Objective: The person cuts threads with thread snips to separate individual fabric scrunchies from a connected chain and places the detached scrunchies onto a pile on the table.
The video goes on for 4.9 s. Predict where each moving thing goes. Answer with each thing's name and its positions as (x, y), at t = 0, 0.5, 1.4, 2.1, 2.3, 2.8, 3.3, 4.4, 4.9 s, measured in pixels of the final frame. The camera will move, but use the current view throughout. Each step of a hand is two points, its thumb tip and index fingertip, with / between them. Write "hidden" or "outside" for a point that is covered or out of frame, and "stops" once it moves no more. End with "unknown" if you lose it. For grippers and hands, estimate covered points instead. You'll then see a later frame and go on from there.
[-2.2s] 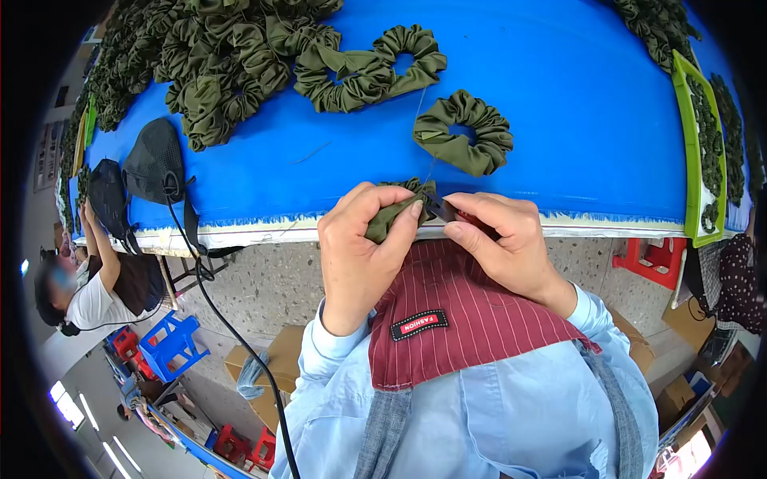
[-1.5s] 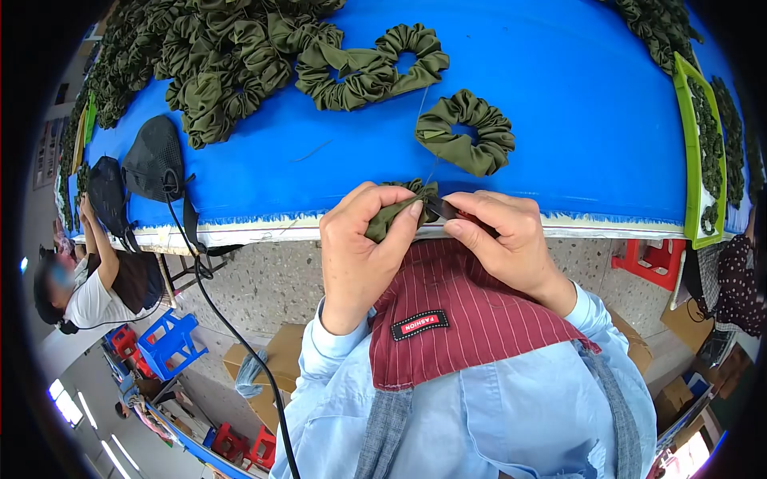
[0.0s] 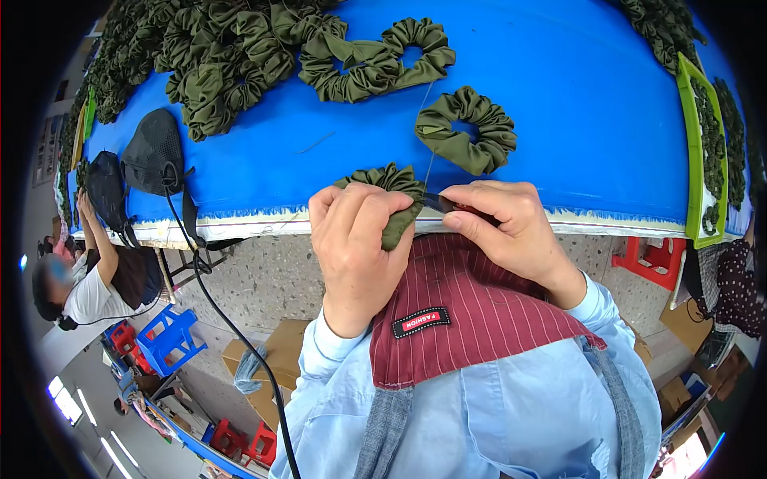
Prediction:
red-handled thread snips: (453, 207) (474, 208) (569, 147) (598, 91) hidden (534, 133) (477, 170) (420, 169) hidden
olive green scrunchie: (387, 199) (407, 217) (426, 204) (504, 119) hidden hidden hidden hidden hidden
olive green scrunchie: (466, 129) (466, 129) (466, 129) (466, 129) (466, 129) (460, 122) (421, 134) (400, 168) (403, 165)
left hand: (406, 216)/(409, 200) (390, 204)/(371, 168) (289, 210)/(308, 198) (408, 184)/(394, 136) (375, 191)/(363, 146) (422, 184)/(412, 156) (395, 165)/(399, 159) (391, 190)/(399, 184) (403, 189)/(408, 184)
right hand: (452, 218)/(448, 202) (444, 211)/(442, 168) (524, 159)/(502, 135) (548, 106)/(539, 89) unknown

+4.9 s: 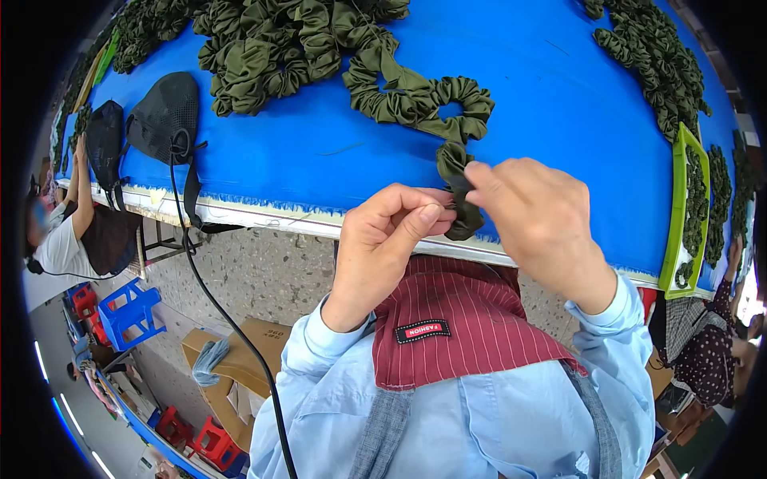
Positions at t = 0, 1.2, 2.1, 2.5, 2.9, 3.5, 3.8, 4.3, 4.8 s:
red-handled thread snips: hidden (460, 224) (452, 212) (445, 213) (440, 212) (444, 205) (446, 201) (449, 194) (467, 198)
olive green scrunchie: (459, 192) (406, 212) (406, 227) (403, 229) (403, 228) (403, 226) (399, 224) (397, 201) (417, 141)
left hand: (438, 211)/(440, 207) (405, 221)/(406, 196) (400, 218)/(408, 213) (399, 218)/(408, 219) unknown
right hand: (485, 193)/(482, 175) (440, 234)/(443, 213) (452, 223)/(445, 210) (452, 223)/(449, 206) (450, 218)/(447, 204) (444, 217)/(440, 230) (452, 205)/(442, 205) (424, 217)/(421, 195) (427, 206)/(424, 176)

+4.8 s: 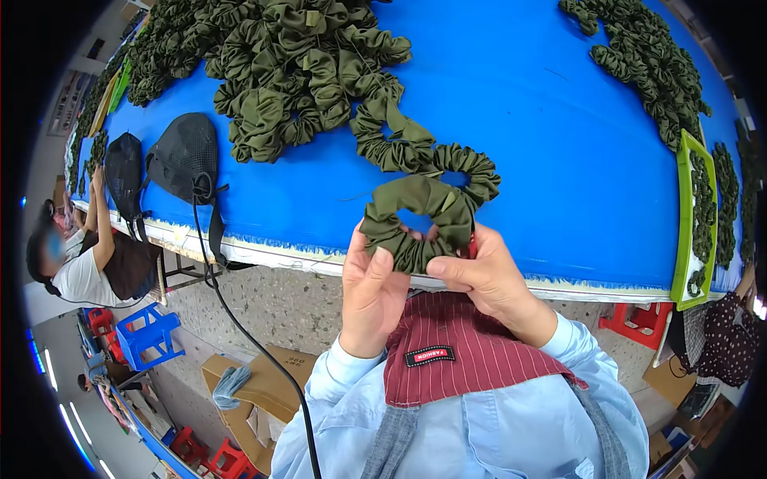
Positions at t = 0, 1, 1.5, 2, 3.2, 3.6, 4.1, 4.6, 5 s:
red-handled thread snips: (472, 243) hidden hidden (598, 161) (470, 251) (436, 230) (419, 229) (449, 222) (477, 231)
olive green scrunchie: (418, 223) (404, 279) (530, 257) hidden hidden hidden hidden hidden hidden
olive green scrunchie: (461, 175) (461, 175) (461, 175) (461, 175) (428, 221) (421, 220) (424, 218) (435, 214) (438, 218)
left hand: (370, 249)/(388, 213) (352, 248)/(339, 210) (413, 257)/(411, 209) (396, 244)/(389, 213) (396, 238)/(403, 232) (383, 237)/(391, 230) (394, 245)/(397, 234) (409, 241)/(411, 232) (317, 280)/(316, 275)
right hand: (436, 252)/(433, 224) (461, 303)/(453, 279) (555, 228)/(548, 221) (583, 159)/(570, 148) (446, 259)/(447, 248) (441, 244)/(439, 216) (441, 236)/(428, 216) (450, 236)/(452, 223) (446, 246)/(449, 234)

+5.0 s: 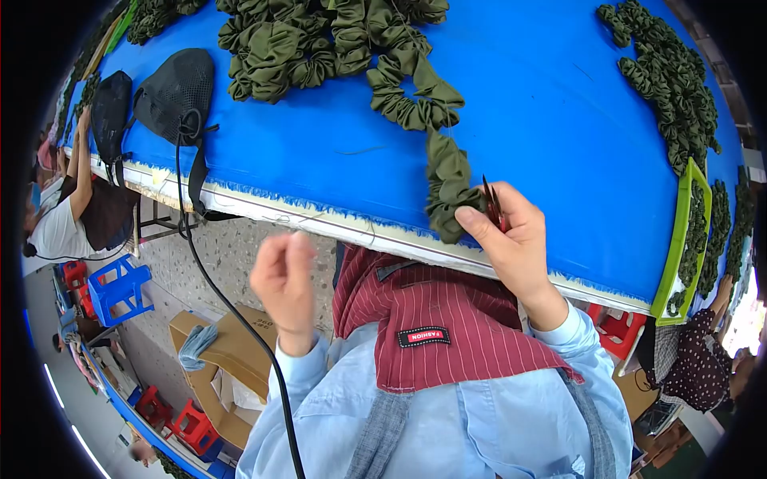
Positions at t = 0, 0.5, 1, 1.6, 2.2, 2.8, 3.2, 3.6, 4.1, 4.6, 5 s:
red-handled thread snips: (494, 208) (457, 230) (472, 204) (492, 164) (440, 204) (430, 190) (422, 180) (412, 176) (413, 172) (420, 172) (412, 170)
olive green scrunchie: (451, 188) (413, 191) (406, 189) (400, 184) (394, 186) (392, 188) (386, 212) (381, 209) (382, 210) (371, 190) (369, 186)
left hand: (308, 238)/(307, 233) (425, 220)/(413, 190) (424, 213)/(416, 188) (413, 196)/(407, 184) (408, 198)/(401, 185) (406, 200)/(398, 185) (389, 199)/(383, 182) (385, 201)/(380, 182) (387, 202)/(382, 183) (377, 202)/(381, 184) (372, 205)/(382, 186)
right hand: (458, 219)/(462, 206) (431, 237)/(425, 226) (447, 188)/(444, 175) (462, 167)/(452, 164) (434, 219)/(432, 194) (445, 197)/(440, 177) (427, 195)/(422, 177) (418, 189)/(413, 172) (424, 184)/(419, 168) (423, 184)/(416, 169) (426, 177)/(420, 167)

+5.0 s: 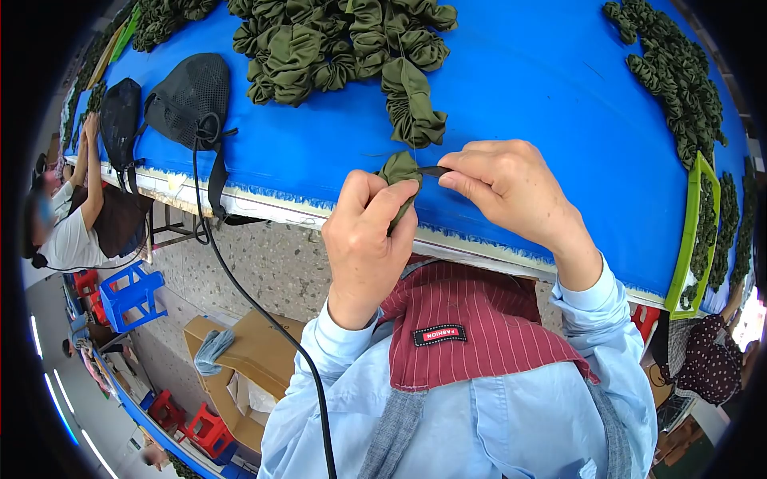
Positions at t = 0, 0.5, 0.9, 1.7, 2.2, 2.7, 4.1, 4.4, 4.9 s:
red-handled thread snips: (441, 171) (488, 176) (531, 182) hidden hidden (590, 112) hidden (463, 96) (443, 95)
olive green scrunchie: (399, 188) (400, 198) (468, 180) (477, 246) (567, 201) hidden hidden hidden hidden
olive green scrunchie: (413, 103) (413, 103) (413, 103) (413, 103) (413, 103) (456, 101) (436, 120) (435, 107) (435, 108)
left hand: (402, 206)/(413, 187) (410, 212)/(409, 188) (413, 192)/(409, 143) (432, 234)/(439, 179) (481, 172)/(474, 126) (436, 124)/(422, 99) (414, 110)/(419, 103) (411, 109)/(419, 111) (421, 112)/(424, 115)
right hand: (455, 178)/(449, 168) (468, 176)/(462, 150) (490, 198)/(482, 174) (478, 255)/(469, 212) (583, 187)/(582, 168) (569, 106)/(557, 102) (474, 172)/(477, 153) (478, 111)/(470, 88) (468, 95)/(455, 79)

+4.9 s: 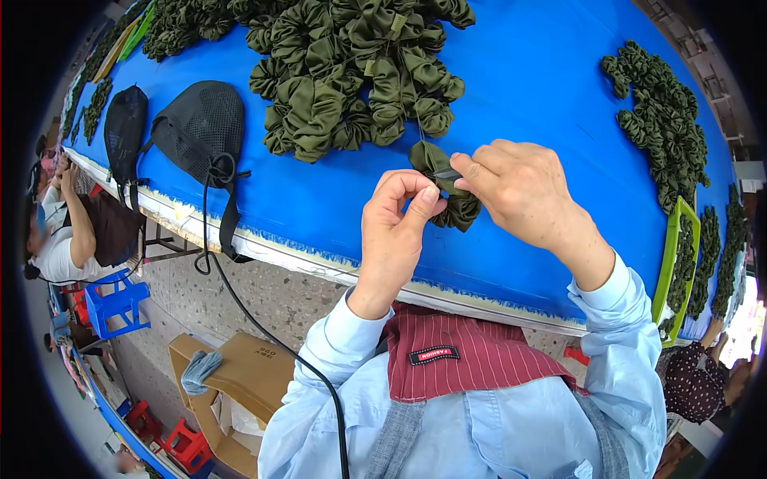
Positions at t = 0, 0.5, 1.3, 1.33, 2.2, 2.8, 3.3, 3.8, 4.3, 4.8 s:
red-handled thread snips: (453, 175) hidden hidden hidden hidden (530, 236) (584, 301) (589, 281) (629, 220) (656, 157)
olive green scrunchie: (446, 188) (440, 190) (396, 202) (396, 202) (395, 209) (460, 227) (493, 305) (194, 239) (520, 241) hidden
bunch of chained green scrunchies: (358, 84) (358, 84) (358, 84) (358, 84) (358, 84) (358, 84) (358, 84) (358, 84) (358, 84) (427, 91)
left hand: (434, 191)/(435, 193) (425, 287)/(423, 268) (406, 227)/(393, 194) (406, 227)/(393, 194) (402, 231)/(390, 198) (428, 248)/(441, 208) (432, 281)/(436, 218) (196, 210)/(215, 188) (482, 202)/(468, 157) (462, 95)/(455, 82)
right hand: (474, 176)/(466, 162) (463, 177)/(466, 163) (427, 156)/(421, 161) (427, 156)/(420, 161) (426, 157)/(417, 157) (480, 252)/(480, 224) (540, 316)/(540, 283) (551, 294)/(552, 288) (539, 242)/(536, 212) (641, 148)/(632, 138)

